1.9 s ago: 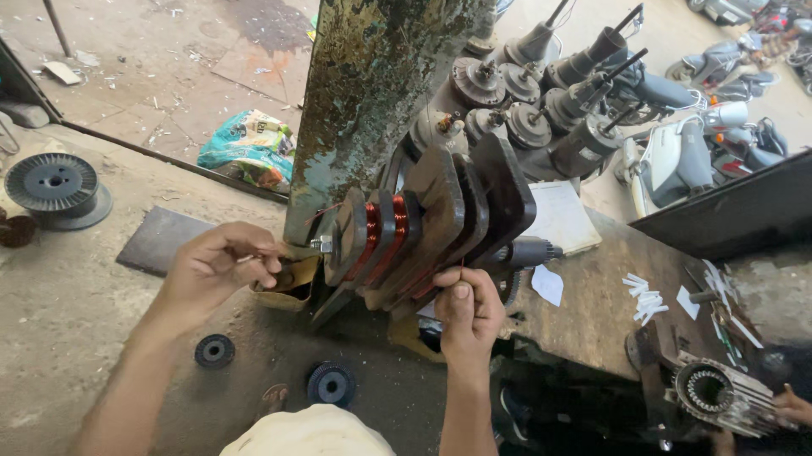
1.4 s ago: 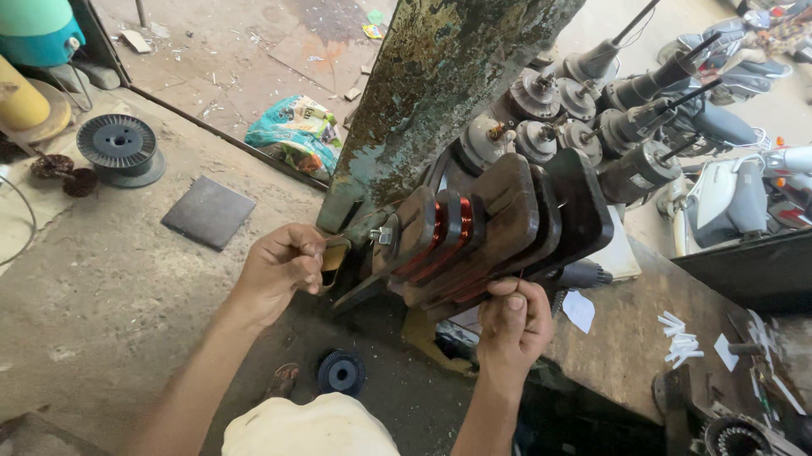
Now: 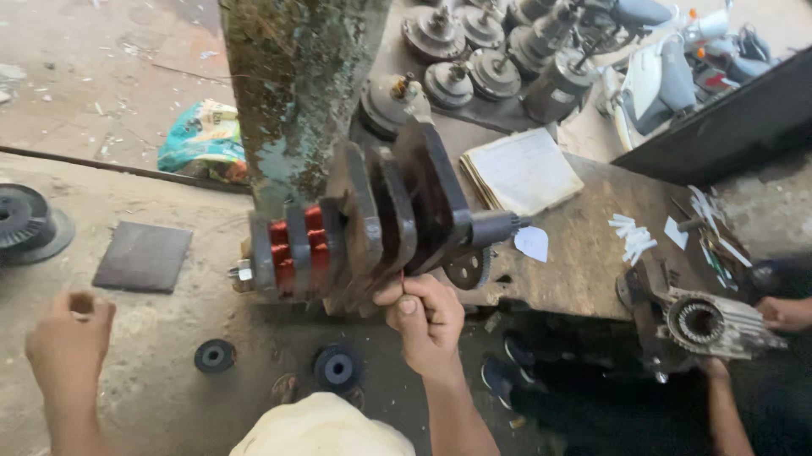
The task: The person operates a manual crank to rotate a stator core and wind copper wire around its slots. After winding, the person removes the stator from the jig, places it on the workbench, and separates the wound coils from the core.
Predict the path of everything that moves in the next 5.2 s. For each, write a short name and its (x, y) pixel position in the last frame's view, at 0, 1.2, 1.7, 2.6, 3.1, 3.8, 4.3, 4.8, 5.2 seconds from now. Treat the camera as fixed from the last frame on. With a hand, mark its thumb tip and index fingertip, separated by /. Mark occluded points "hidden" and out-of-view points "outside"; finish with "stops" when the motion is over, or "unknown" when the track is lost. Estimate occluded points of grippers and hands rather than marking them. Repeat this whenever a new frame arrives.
stepped brown coil former: (374, 222) (251, 205) (233, 236) (306, 239) (337, 208) (361, 194) (376, 186) (392, 186) (393, 180)
small slotted brown end plate: (261, 256) hidden (232, 248) (294, 269) (264, 245) (235, 224) (274, 201) (290, 199) (267, 184)
metal crank handle: (488, 281) (488, 281) (451, 254) (494, 177) (511, 297) (503, 284) stops
steel hex nut: (244, 271) hidden hidden hidden hidden hidden (266, 235) (268, 238) (249, 219)
large metal washer: hidden hidden hidden hidden hidden (254, 239) (284, 234) (292, 240) (275, 223)
copper wire coil: (280, 253) hidden hidden (325, 276) (286, 246) (260, 217) (305, 199) (320, 199) (289, 182)
left hand: (115, 292)/(97, 297) (184, 246)/(211, 215) (160, 230)/(183, 201) (184, 245)/(233, 242) (204, 206)/(245, 194) (241, 214)/(290, 203) (281, 267)/(272, 246) (286, 238)/(294, 236) (261, 232)/(276, 215)
right hand: (405, 291)/(387, 290) (392, 359)/(382, 350) (438, 208)/(420, 206) (547, 140)/(521, 166) (555, 298)/(521, 288) (259, 266)/(427, 219) (290, 238)/(438, 220) (300, 240)/(446, 227) (317, 290)/(272, 271)

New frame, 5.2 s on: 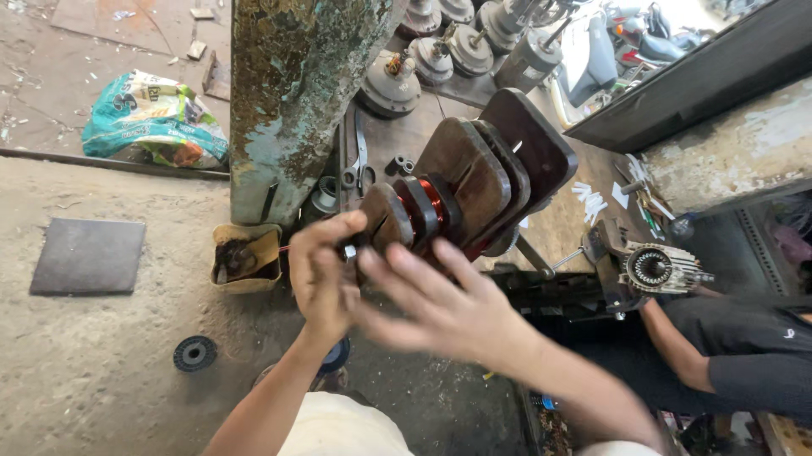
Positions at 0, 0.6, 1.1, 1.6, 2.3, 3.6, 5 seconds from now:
stepped brown coil former: (467, 190) (444, 177) (447, 187) (455, 195) (430, 206) (440, 211) (436, 224)
small slotted brown end plate: (386, 218) (368, 211) (367, 215) (367, 228) (346, 247) (355, 252) (356, 259)
steel hex nut: (349, 252) (337, 250) (326, 255) (313, 260) hidden hidden hidden
copper wire coil: (406, 213) (396, 212) (388, 211) (391, 219) (369, 242) (376, 245) (376, 258)
left hand: (325, 254)/(337, 232) (330, 260)/(319, 241) (334, 234)/(332, 226) (317, 255)/(308, 245) (352, 257)/(348, 238) (347, 308)/(342, 270) (368, 271)/(386, 196)
right hand: (384, 309)/(354, 299) (415, 316)/(341, 272) (423, 320)/(346, 284) (415, 317)/(346, 281) (393, 325)/(345, 288) (399, 333)/(347, 291) (376, 324)/(363, 308)

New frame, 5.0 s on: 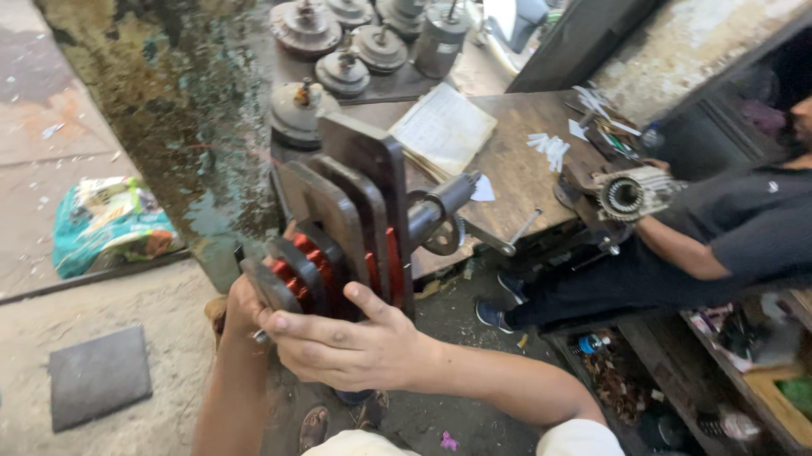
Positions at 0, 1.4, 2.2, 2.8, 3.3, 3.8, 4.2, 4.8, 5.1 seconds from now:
stepped brown coil former: (340, 228) (217, 436) outside outside outside outside (458, 414) (500, 292) (477, 246)
small slotted brown end plate: (269, 289) outside outside outside outside outside (507, 431) (542, 298) (512, 250)
copper wire coil: (291, 281) (214, 435) outside outside outside outside (496, 403) (472, 303) (462, 258)
left hand: (287, 297)/(295, 216) outside/(172, 422) outside/(429, 442) outside outside outside (380, 417)/(413, 418) (537, 315)/(470, 309) (508, 252)/(462, 255)
right hand: (300, 347)/(281, 336) outside/(273, 383) outside outside/(453, 452) outside/(434, 433) outside/(443, 444) (538, 441)/(476, 388) (564, 290)/(511, 273) (531, 246)/(488, 242)

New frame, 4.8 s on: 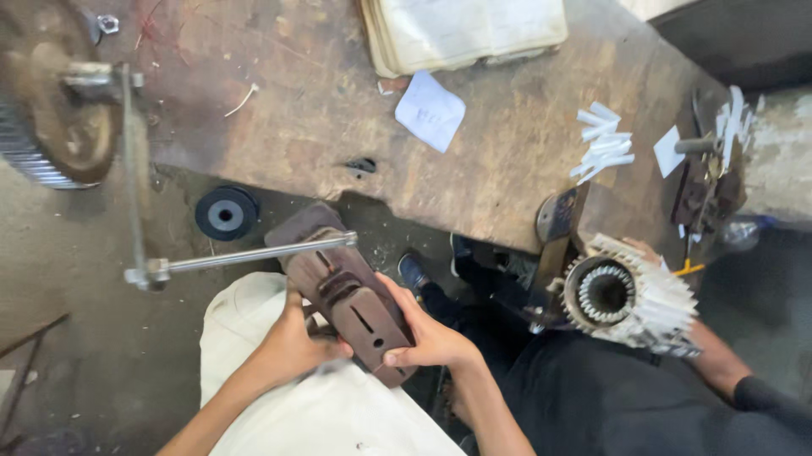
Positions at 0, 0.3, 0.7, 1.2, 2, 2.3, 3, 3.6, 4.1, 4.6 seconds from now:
stepped brown coil former: (336, 285) (342, 216) (343, 147) (348, 131) (346, 119) (350, 110) (343, 97) (344, 93) (341, 82) (341, 97)
small slotted brown end plate: (374, 334) (388, 252) (373, 161) (365, 137) (366, 122) (364, 113) (357, 92) (362, 101) (369, 110) (448, 73)
copper wire coil: (253, 278) (295, 211) (341, 137) (336, 120) (341, 112) (337, 123) (332, 100) (337, 84) (336, 66) (349, 98)
left hand: (349, 346)/(300, 269) (367, 254)/(326, 204) (350, 141)/(307, 91) (346, 120)/(301, 97) (337, 102)/(288, 59) (354, 113)/(326, 62) (355, 114)/(330, 69) (334, 104)/(329, 92) (339, 98)/(330, 81) (337, 103)/(323, 87)
right hand: (387, 360)/(379, 273) (398, 276)/(386, 213) (375, 183)/(369, 153) (361, 166)/(376, 134) (368, 160)/(372, 145) (364, 155)/(375, 133) (444, 146)/(432, 187) (365, 94)/(369, 40) (387, 91)/(385, 59) (485, 30)/(477, 12)

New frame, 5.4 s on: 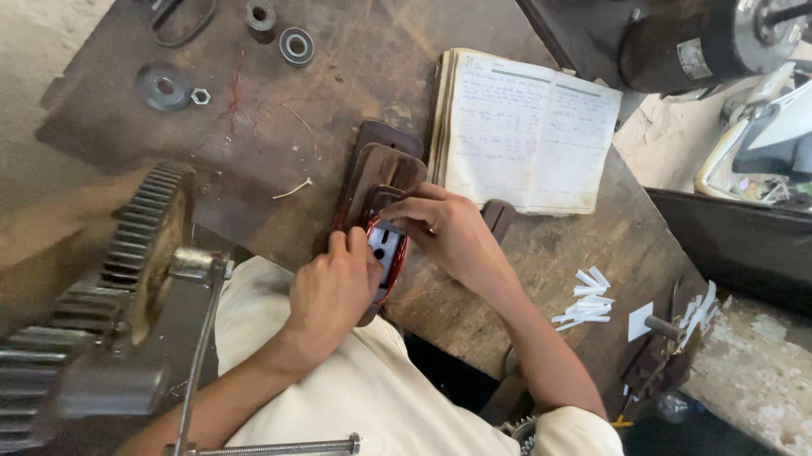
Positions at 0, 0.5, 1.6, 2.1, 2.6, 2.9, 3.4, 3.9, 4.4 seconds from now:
left hand: (373, 249)/(355, 252) (379, 245)/(358, 252) (373, 246)/(363, 252) (382, 244)/(359, 250) (378, 247)/(361, 255) (377, 245)/(354, 254) (365, 246)/(359, 253) (363, 246)/(358, 251) (380, 247)/(365, 237)
right hand: (396, 228)/(381, 212) (399, 232)/(397, 213) (395, 229)/(404, 212) (393, 226)/(394, 205) (402, 229)/(395, 204) (394, 227)/(387, 201) (396, 230)/(390, 199) (392, 234)/(383, 194) (405, 241)/(401, 210)

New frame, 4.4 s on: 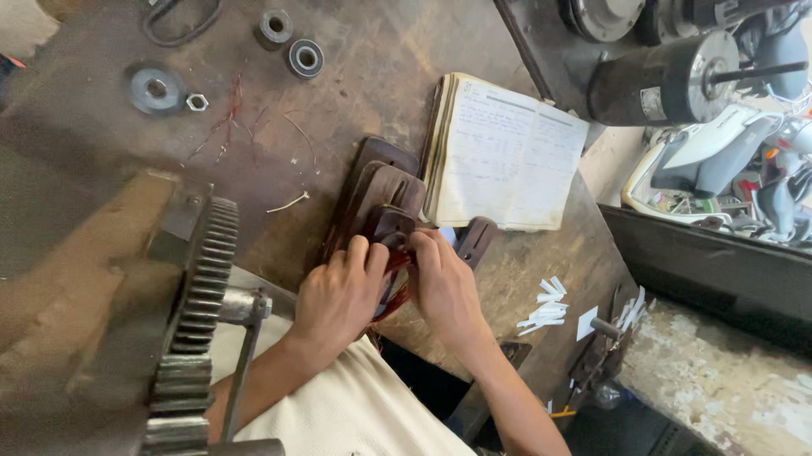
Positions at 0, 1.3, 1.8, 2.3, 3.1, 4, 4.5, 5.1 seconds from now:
copper wire coil: (393, 281) (406, 272) (401, 270) (395, 292) (403, 271) (401, 270) (402, 271) (403, 264)
short copper wire piece: (302, 134) (302, 134) (302, 134) (302, 134) hidden (256, 123) (275, 133) (422, 245)
left hand: (384, 266)/(370, 256) (399, 263)/(388, 261) (379, 342)/(377, 325) (371, 342)/(370, 326) (372, 336)/(365, 327) (367, 332)/(366, 321) (368, 329)/(369, 319) (372, 329)/(378, 312)
right hand: (412, 263)/(414, 234) (400, 336)/(398, 330) (388, 337)/(398, 326) (391, 255)/(374, 224) (289, 152)/(277, 136) (286, 139)/(273, 126) (309, 133)/(308, 121) (462, 251)/(467, 241)

